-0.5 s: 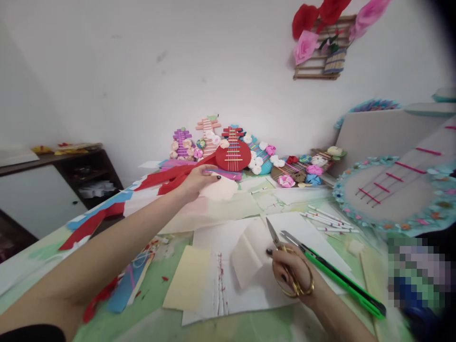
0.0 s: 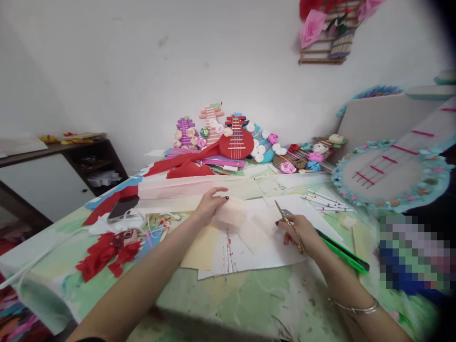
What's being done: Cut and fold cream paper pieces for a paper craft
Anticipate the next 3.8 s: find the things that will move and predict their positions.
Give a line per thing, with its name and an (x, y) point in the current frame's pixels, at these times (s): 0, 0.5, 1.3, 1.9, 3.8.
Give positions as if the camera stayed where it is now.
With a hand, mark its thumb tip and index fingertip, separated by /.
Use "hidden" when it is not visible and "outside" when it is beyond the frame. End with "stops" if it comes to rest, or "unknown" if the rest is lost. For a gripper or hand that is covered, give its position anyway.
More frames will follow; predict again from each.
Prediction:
gold-handled scissors: (291, 226) (307, 221) (310, 213) (301, 218) (301, 218)
small cream paper sheet: (266, 221) (258, 231) (258, 231) (250, 232) (262, 228)
left hand: (229, 199)/(228, 191) (223, 202)/(223, 194) (234, 227)/(236, 205) (232, 241)/(240, 210) (233, 213)/(235, 209)
right hand: (278, 224)/(277, 228) (301, 221)/(301, 221) (305, 219)/(306, 218) (256, 240)/(256, 216) unknown

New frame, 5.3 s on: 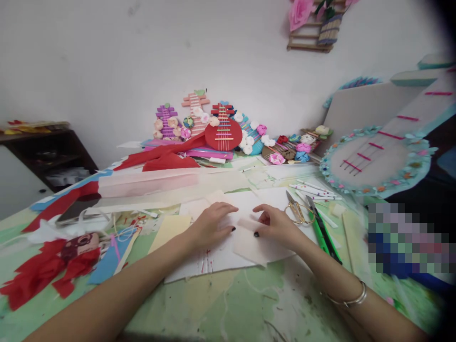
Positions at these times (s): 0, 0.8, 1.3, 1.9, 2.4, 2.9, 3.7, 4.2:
small cream paper sheet: (252, 241) (241, 215) (244, 216) (242, 213) (244, 234) (245, 237) (241, 239) (242, 238)
left hand: (232, 226)/(239, 212) (234, 218)/(228, 197) (230, 221)/(238, 211) (231, 226)/(239, 225) (231, 243)/(239, 247) (233, 246)/(239, 251) (232, 240)/(237, 240) (233, 240)/(237, 239)
right hand: (257, 231)/(252, 213) (252, 218)/(250, 197) (264, 224)/(249, 207) (260, 223)/(249, 222) (259, 240)/(251, 244) (261, 242)/(255, 247) (253, 244)/(247, 246) (253, 245)/(248, 246)

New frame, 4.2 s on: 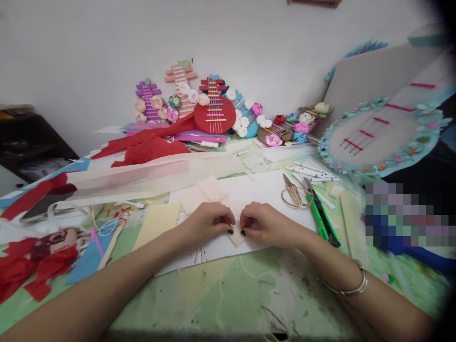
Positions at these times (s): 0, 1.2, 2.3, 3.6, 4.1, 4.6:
left hand: (227, 227)/(232, 226) (230, 227)/(233, 228) (240, 282)/(243, 244) (240, 279)/(244, 245) (242, 280)/(246, 246) (241, 280)/(245, 249)
right hand: (249, 231)/(244, 233) (244, 231)/(235, 236) (248, 230)/(236, 235) (248, 235)/(244, 230) (251, 232)/(247, 228) (257, 230)/(248, 227)

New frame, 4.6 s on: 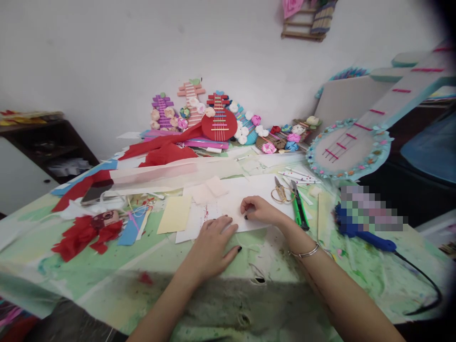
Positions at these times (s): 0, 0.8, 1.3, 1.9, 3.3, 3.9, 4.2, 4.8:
left hand: (236, 247)/(240, 228) (235, 247)/(239, 229) (236, 248)/(237, 228) (235, 249)/(238, 226) (228, 246)/(236, 227) (229, 222)/(231, 194) (227, 218)/(231, 194) (219, 212)/(223, 189)
right hand: (249, 217)/(243, 215) (238, 220)/(238, 216) (239, 220)/(240, 217) (244, 227)/(232, 228) (244, 242)/(231, 228) stops

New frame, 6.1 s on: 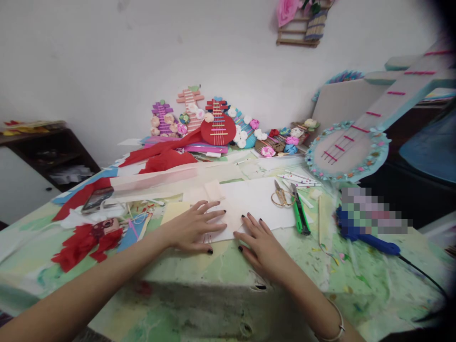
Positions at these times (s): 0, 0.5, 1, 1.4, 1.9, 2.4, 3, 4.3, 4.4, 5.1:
small cream paper sheet: (234, 218) (233, 217) (235, 216) (242, 210) (244, 203) (237, 209) (235, 209) (237, 216) stops
left hand: (212, 253)/(228, 229) (207, 250)/(224, 224) (220, 243)/(232, 220) (236, 241)/(242, 219) (236, 238)/(245, 213) (234, 216)/(238, 219) (225, 213)/(233, 211) (230, 214)/(234, 217) stops
right hand: (245, 249)/(234, 235) (245, 248)/(235, 235) (245, 248)/(234, 231) (253, 227)/(252, 221) (257, 204)/(246, 196) (243, 228)/(238, 215) (244, 223)/(239, 209) (244, 214)/(235, 210) stops

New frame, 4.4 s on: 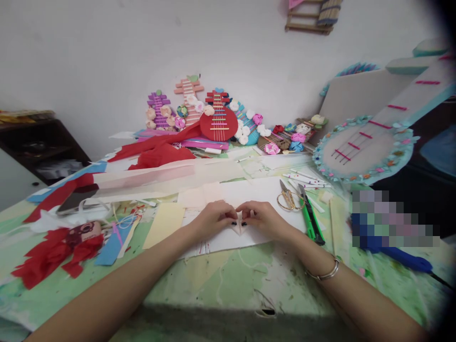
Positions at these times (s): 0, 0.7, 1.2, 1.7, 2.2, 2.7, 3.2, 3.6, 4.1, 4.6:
left hand: (231, 219)/(236, 222) (233, 221)/(237, 222) (232, 221)/(235, 223) (236, 220)/(236, 224) (237, 219)/(237, 225) (238, 220)/(237, 225) (235, 230)/(239, 235) (228, 240)/(241, 238) (228, 244)/(239, 244) (230, 223)/(233, 207)
right hand: (247, 219)/(237, 215) (250, 219)/(236, 216) (246, 220)/(236, 217) (247, 220)/(239, 221) (244, 220)/(240, 226) stops

